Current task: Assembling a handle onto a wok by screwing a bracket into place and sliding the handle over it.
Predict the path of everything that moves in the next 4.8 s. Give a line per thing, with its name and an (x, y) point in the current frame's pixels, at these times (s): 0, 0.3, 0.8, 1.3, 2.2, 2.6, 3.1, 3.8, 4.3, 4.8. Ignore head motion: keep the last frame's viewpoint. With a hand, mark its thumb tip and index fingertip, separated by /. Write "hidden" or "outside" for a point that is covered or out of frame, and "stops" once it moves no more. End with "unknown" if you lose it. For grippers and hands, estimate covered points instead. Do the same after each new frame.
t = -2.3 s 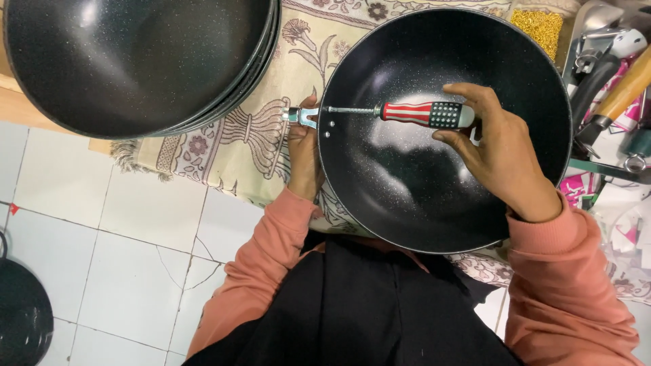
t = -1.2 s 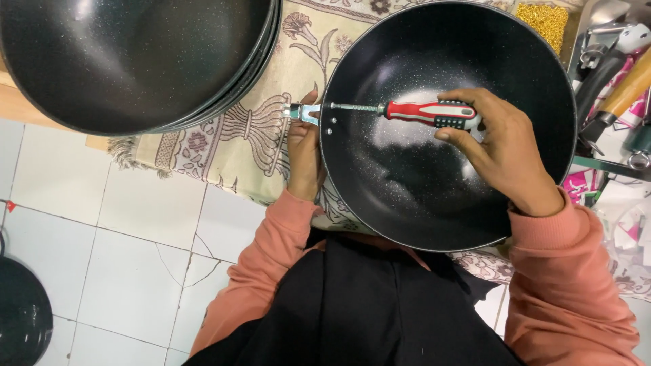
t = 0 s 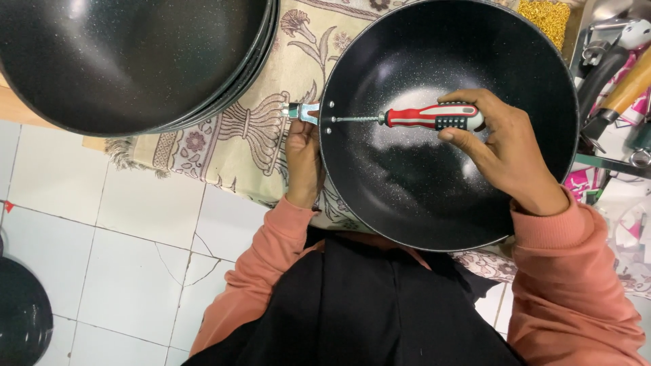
black speckled wok with metal bracket: (449, 124) (448, 123) (449, 123) (448, 123) (447, 124) (431, 122) stops
American flag pattern screwdriver: (417, 117) (416, 118) (413, 116) (414, 111) (412, 118) (398, 114) (395, 114) (397, 115) (400, 114) (405, 115)
left hand: (325, 125)/(318, 113) (324, 125)/(318, 118) (324, 124)/(318, 113) (325, 126)/(317, 113) (328, 127)/(318, 116) (315, 125)/(304, 111) (316, 124)/(304, 107) (314, 121)/(306, 110) (319, 114)/(311, 102) (301, 123)/(301, 105)
right hand: (440, 132)/(443, 100) (442, 132)/(442, 101) (449, 133)/(453, 102) (457, 125)/(458, 91) (444, 133)/(462, 104) (427, 135)/(437, 97) (421, 137)/(436, 101) (429, 134)/(441, 103) (425, 138)/(438, 102) (431, 134)/(430, 102)

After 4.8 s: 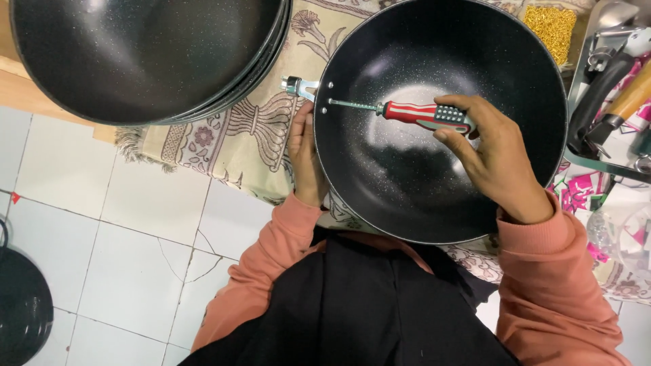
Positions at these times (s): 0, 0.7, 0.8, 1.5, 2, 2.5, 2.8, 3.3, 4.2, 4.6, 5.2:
black speckled wok with metal bracket: (439, 120) (440, 120) (440, 120) (440, 120) (441, 120) (441, 122) (440, 120) (425, 128) (428, 127) (427, 127) (436, 124)
left hand: (309, 120)/(310, 103) (321, 122)/(307, 103) (318, 119)/(307, 102) (316, 118)/(306, 104) (315, 118)/(307, 105) (316, 117)/(308, 104) (315, 117)/(308, 104) (310, 118)/(306, 111) (322, 109)/(318, 105) (319, 113)/(312, 110) (315, 113)/(308, 97)
right hand: (438, 131)/(439, 101) (429, 139)/(430, 107) (428, 140)/(429, 106) (443, 128)/(448, 96) (441, 131)/(446, 97) (436, 137)/(448, 102) (440, 133)/(452, 92) (437, 139)/(450, 102) (431, 149)/(431, 112) (426, 144)/(434, 104) (427, 146)/(433, 114)

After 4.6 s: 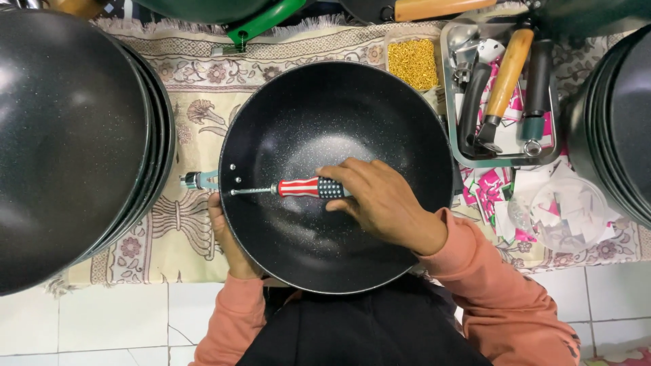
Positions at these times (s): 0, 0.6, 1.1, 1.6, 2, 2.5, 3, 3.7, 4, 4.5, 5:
left hand: (230, 198)/(221, 198) (225, 200)/(214, 186) (226, 202)/(219, 191) (223, 201)/(217, 194) (223, 200)/(217, 194) (222, 202)/(219, 193) (221, 201)/(216, 189) (230, 201)/(222, 188) (231, 200)/(221, 189) (233, 200)/(221, 189) (236, 213)/(217, 195)
right hand: (324, 208)/(320, 170) (329, 206)/(321, 180) (325, 206)/(323, 171) (322, 207)/(325, 175) (324, 207)/(331, 179) (330, 194)/(332, 174) (329, 199)/(328, 169) (333, 194)/(326, 165) (331, 196)/(334, 165) (331, 199)/(329, 165) (332, 195)/(328, 173)

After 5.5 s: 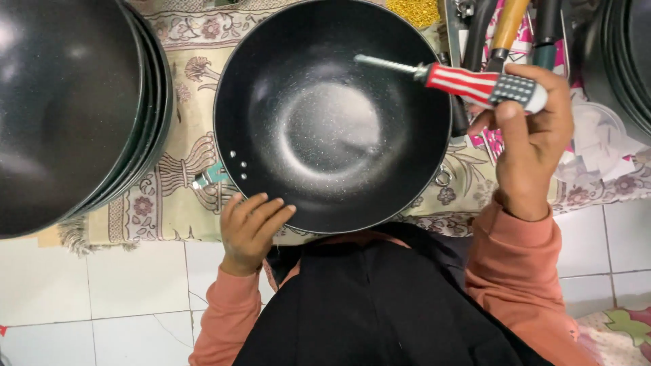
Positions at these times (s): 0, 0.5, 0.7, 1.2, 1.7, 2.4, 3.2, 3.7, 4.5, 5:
black speckled wok with metal bracket: (332, 116) (324, 106) (315, 87) (294, 62) (288, 66) (285, 75) (285, 77) (282, 74) (283, 80) (282, 82)
American flag pattern screwdriver: (464, 83) (487, 111) (473, 110) (434, 94) (404, 107) stops
black cylindrical handle grip: (459, 117) (459, 117) (459, 117) (459, 117) (459, 117) (453, 86) (492, 128) (536, 181) (458, 165) (453, 172)
left hand: (280, 217)/(293, 209) (413, 237)/(415, 211) (410, 183)/(417, 175) (410, 145)/(420, 133) (365, 225)/(366, 179) (362, 159)/(374, 143) (394, 151)/(394, 122) (389, 146)/(388, 123) stops
right hand: (509, 100)/(513, 66) (499, 137)/(523, 115) (476, 135)/(498, 114) (431, 120)/(440, 97) (397, 149)/(403, 122) (451, 129)/(469, 108) (514, 165)/(532, 157) (534, 197)/(534, 169) (484, 190)/(497, 172) (475, 208)/(499, 184)

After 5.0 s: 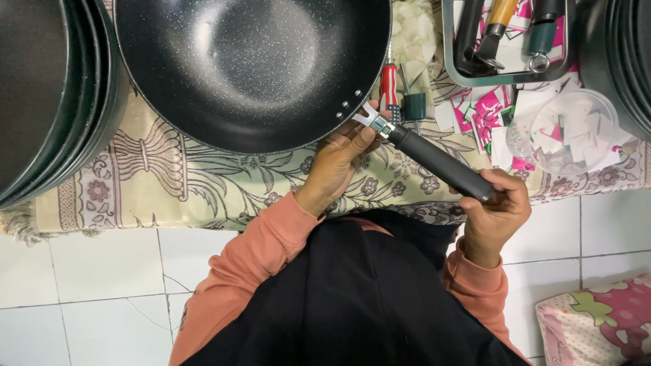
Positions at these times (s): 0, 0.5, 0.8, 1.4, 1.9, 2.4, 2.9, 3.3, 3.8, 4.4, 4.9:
black cylindrical handle grip: (440, 164) (426, 161) (423, 158) (425, 160) (426, 161) (427, 162) (433, 156) (448, 135) stops
eye bolt with green end cap: (414, 107) (414, 107) (414, 107) (414, 107) (419, 107) (493, 110) (521, 152) (534, 176) (553, 219) (541, 194) (512, 173)
left hand: (372, 131)/(375, 102) (368, 131)/(373, 105) (369, 128)/(377, 103) (396, 136)/(407, 129) (392, 135)/(405, 130) (390, 138)/(406, 129) (393, 136)/(410, 122) (404, 119)/(418, 104) (404, 119)/(417, 104) (404, 119)/(416, 101) (409, 128)/(420, 106)
right hand: (460, 199)/(486, 173) (456, 208)/(480, 175) (446, 206)/(468, 165) (496, 209)/(474, 149) (413, 153)/(429, 128) (515, 149)/(516, 123) (553, 161)/(514, 137) (564, 180)/(540, 158) (533, 212)/(535, 202) (504, 184)/(522, 170) (468, 182)/(508, 150)

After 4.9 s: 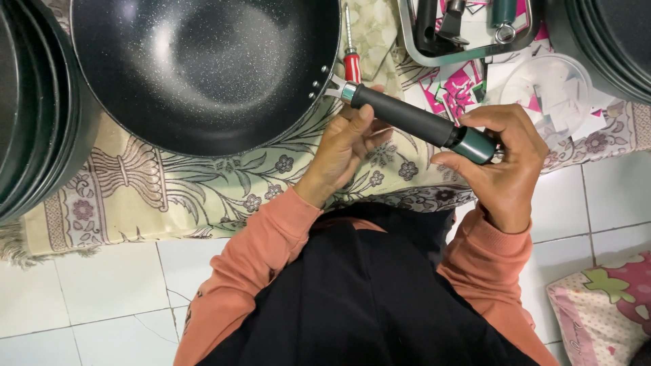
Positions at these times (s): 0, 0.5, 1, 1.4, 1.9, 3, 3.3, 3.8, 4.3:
left hand: (369, 112)/(382, 90) (457, 155)/(459, 118) (457, 151)/(454, 121) (449, 151)/(447, 114) stops
right hand: (431, 159)/(466, 122) (444, 152)/(463, 124) (496, 156)/(498, 143) (497, 156)/(502, 151) (505, 164)/(514, 155) (505, 160)/(511, 151) (493, 168)/(512, 153) (518, 156)/(515, 146) (513, 157)/(523, 151)

